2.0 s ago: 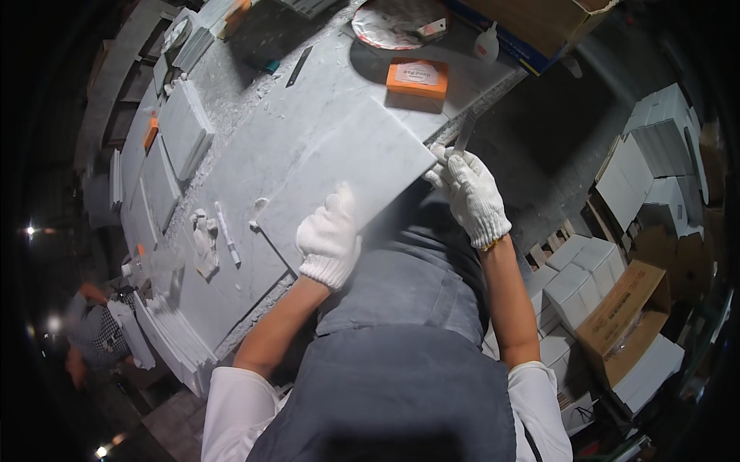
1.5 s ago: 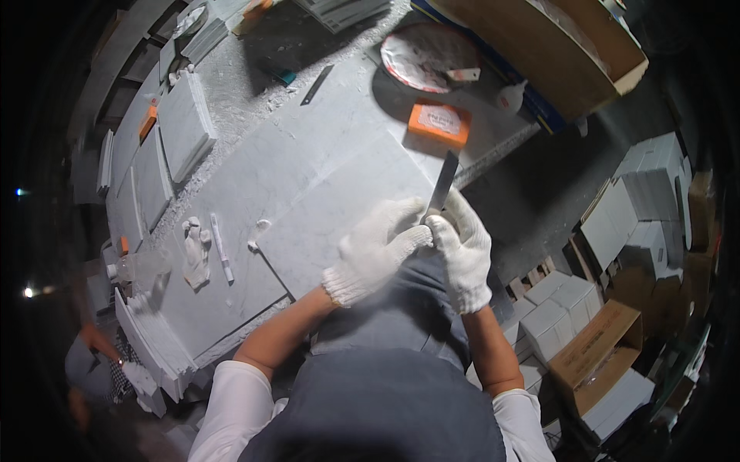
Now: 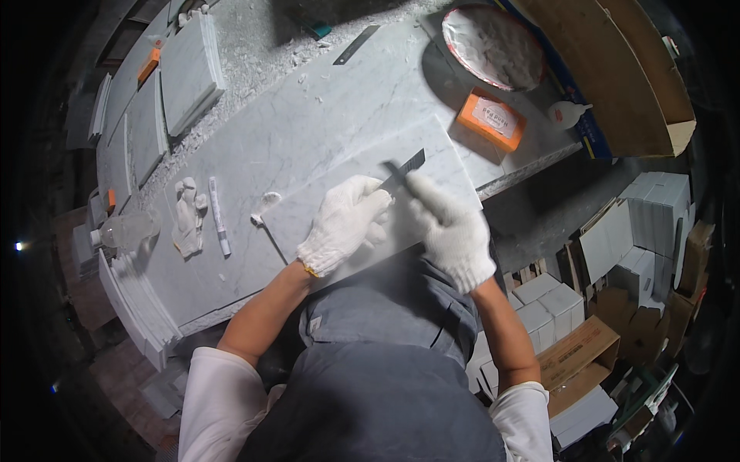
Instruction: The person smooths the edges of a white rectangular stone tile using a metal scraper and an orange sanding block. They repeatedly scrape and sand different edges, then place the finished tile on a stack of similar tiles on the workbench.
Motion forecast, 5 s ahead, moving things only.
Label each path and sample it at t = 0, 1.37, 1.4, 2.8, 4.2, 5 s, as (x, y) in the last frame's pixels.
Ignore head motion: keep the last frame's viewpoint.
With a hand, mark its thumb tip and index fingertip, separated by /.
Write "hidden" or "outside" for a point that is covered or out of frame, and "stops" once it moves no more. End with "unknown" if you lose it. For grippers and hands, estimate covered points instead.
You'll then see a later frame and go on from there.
metal scraper blade: (402, 170) (401, 171) (402, 171) (408, 178) (438, 194) (455, 92)
metal scraper blade: (397, 174) (401, 168) (387, 178) (405, 181) (447, 158) (497, 109)
left hand: (385, 197)/(385, 198) (382, 196)/(382, 197) (382, 196)/(382, 197) (369, 207)/(380, 187) (395, 212)/(402, 195) (454, 43)/(443, 41)
right hand: (423, 201)/(415, 172) (430, 207)/(407, 175) (428, 208)/(406, 178) (430, 218)/(427, 190) (457, 193)/(466, 162) (537, 73)/(537, 76)

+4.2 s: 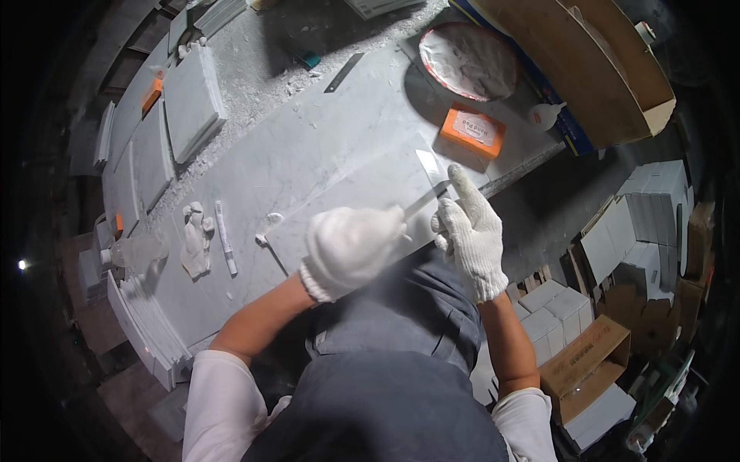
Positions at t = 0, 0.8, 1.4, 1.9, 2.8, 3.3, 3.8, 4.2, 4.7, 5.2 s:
white rectangular stone tile: (361, 213) (361, 213) (370, 210) (370, 217) (432, 219) (456, 216) (481, 211) (475, 225) stops
metal scraper blade: (422, 201) (433, 107) (436, 60) stops
metal scraper blade: (431, 170) (474, 119) (501, 86) (501, 86) hidden hidden hidden hidden hidden hidden
orange sanding block: (472, 132) (472, 132) (470, 128) (492, 164) (487, 265) (492, 252) (507, 241) (487, 216) (471, 248) (465, 245)
left hand: (386, 223)/(390, 206) (431, 63)/(422, 62) (390, 269)/(397, 216) (348, 262)/(379, 246) (426, 252)/(449, 231) (471, 196)/(484, 163) (506, 167)/(510, 132) (497, 174)/(503, 144) stops
right hand: (443, 201)/(451, 173) (510, 80)/(510, 83) (468, 152)/(492, 112) (488, 174)/(511, 156) (505, 288)/(466, 249) (509, 276)/(466, 237) (519, 263)/(483, 234) (493, 238)/(473, 222) (473, 254)/(468, 239) (468, 256)/(463, 238)

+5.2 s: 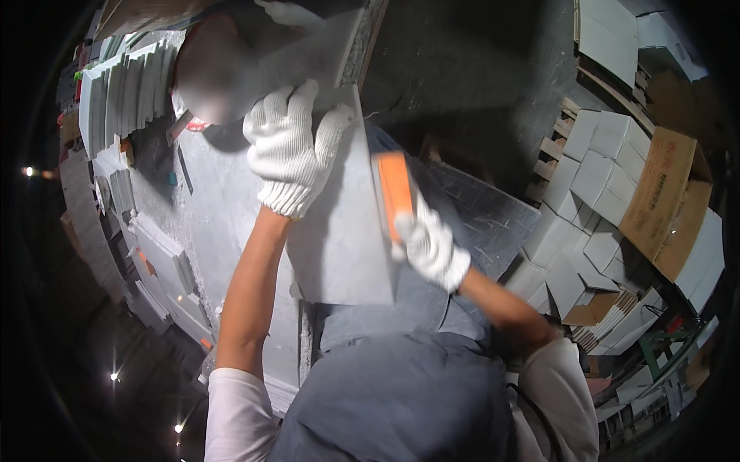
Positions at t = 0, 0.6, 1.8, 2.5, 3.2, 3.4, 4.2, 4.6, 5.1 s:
orange sanding block: (392, 196) (394, 188) (400, 219) (387, 209) (380, 160) (386, 198) (385, 190) (395, 232) (390, 236)
left hand: (339, 112)/(312, 86) (339, 112)/(313, 86) (335, 110)/(311, 84) (333, 112)/(311, 85) (333, 113)/(318, 91) (333, 112)/(315, 90) (334, 109)/(316, 87) (334, 106)/(314, 86) (321, 108)/(301, 86)
right hand: (396, 210)/(393, 185) (397, 195)/(389, 167) (408, 233)/(420, 181) (378, 233)/(407, 159) (372, 222)/(407, 152) (381, 223)/(401, 159) (380, 223)/(399, 158) (392, 255)/(406, 183) (396, 278)/(384, 234)

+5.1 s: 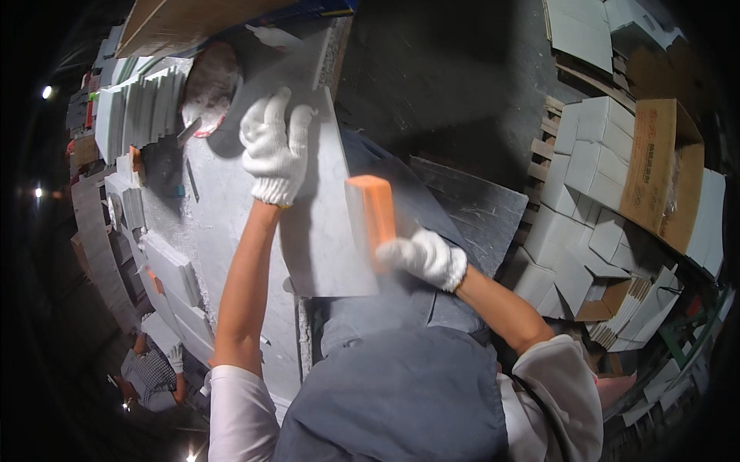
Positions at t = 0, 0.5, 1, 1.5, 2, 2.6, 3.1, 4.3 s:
white rectangular stone tile: (323, 199) (258, 200) (222, 214) (229, 231) (241, 274) (234, 279) (251, 268) (260, 264)
metal scraper blade: hidden hidden hidden hidden hidden hidden (217, 219) (201, 233)
orange sanding block: (371, 221) (264, 311) (241, 312) (297, 129) (250, 148) stops
left hand: (303, 112)/(287, 95) (234, 180)/(244, 160) (222, 218)/(223, 184) (236, 237)/(213, 189) (249, 285)/(213, 250) (211, 245)/(187, 223) (169, 184)/(207, 169) (171, 178)/(210, 179)
right hand: (378, 257)/(367, 221) (298, 358)/(257, 280) (264, 365)/(230, 288) (310, 161)/(310, 88) (235, 109)/(227, 65) (211, 167)/(216, 163) (229, 227)/(232, 221) (217, 236)/(210, 216)

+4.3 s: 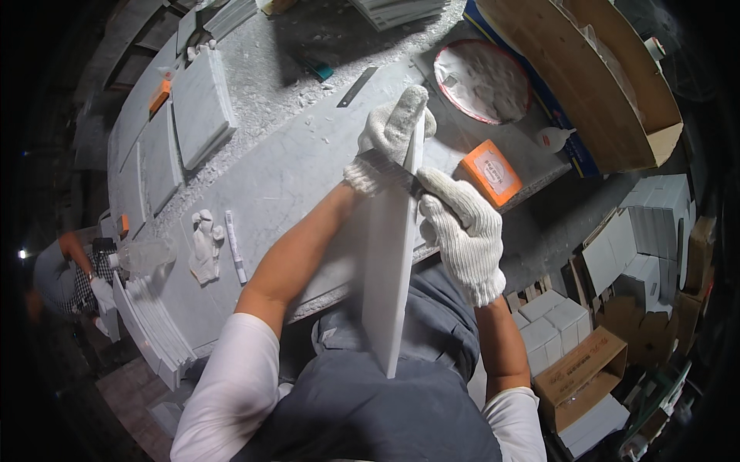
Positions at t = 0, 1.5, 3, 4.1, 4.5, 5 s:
white rectangular stone tile: (395, 248) (395, 245) (391, 244) (391, 244) (388, 242) (384, 234)
metal scraper blade: (393, 171) (387, 172) (385, 179) (387, 187) (384, 207) (393, 263)
left hand: (414, 89)/(424, 134) (422, 96)/(431, 138) (423, 94)/(433, 135) (418, 93)/(429, 139) (414, 92)/(426, 142) (397, 92)/(419, 135)
right hand: (424, 203)/(422, 175) (424, 191)/(418, 162) (418, 216)/(413, 188) (414, 217)/(412, 186) (408, 230)/(400, 203) (424, 282)/(418, 247)

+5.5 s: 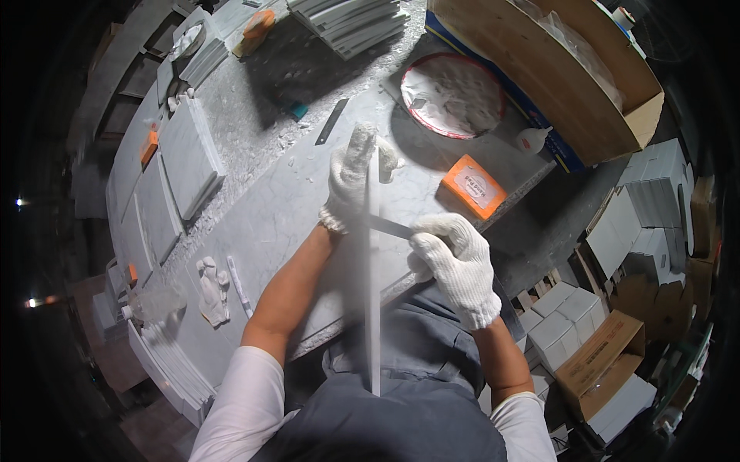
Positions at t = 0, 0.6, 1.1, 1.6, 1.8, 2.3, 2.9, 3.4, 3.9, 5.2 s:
white rectangular stone tile: (370, 268) (372, 270) (375, 269) (377, 269) (376, 269) (374, 270) (376, 270) (375, 268) (386, 268) (403, 291)
metal scraper blade: (386, 226) (363, 208) (362, 215) (366, 217) (367, 219) (363, 220) (358, 247) (462, 195) (467, 102) (453, 271)
left hand: (360, 128)/(385, 161) (364, 127)/(387, 161) (367, 126)/(392, 163) (388, 142)/(395, 166) (392, 145)/(393, 159) (372, 127)/(396, 166) (371, 128)/(398, 164) (370, 126)/(395, 165) (395, 128)/(405, 170) (456, 171)/(424, 184)
right hand: (415, 238)/(412, 224) (395, 239)/(382, 206) (396, 240)/(385, 208) (399, 248)/(391, 215) (401, 249)/(395, 219) (400, 246)/(392, 218) (396, 268)/(387, 235) (471, 228)/(469, 190) (498, 114)/(503, 107) (450, 296)/(461, 268)

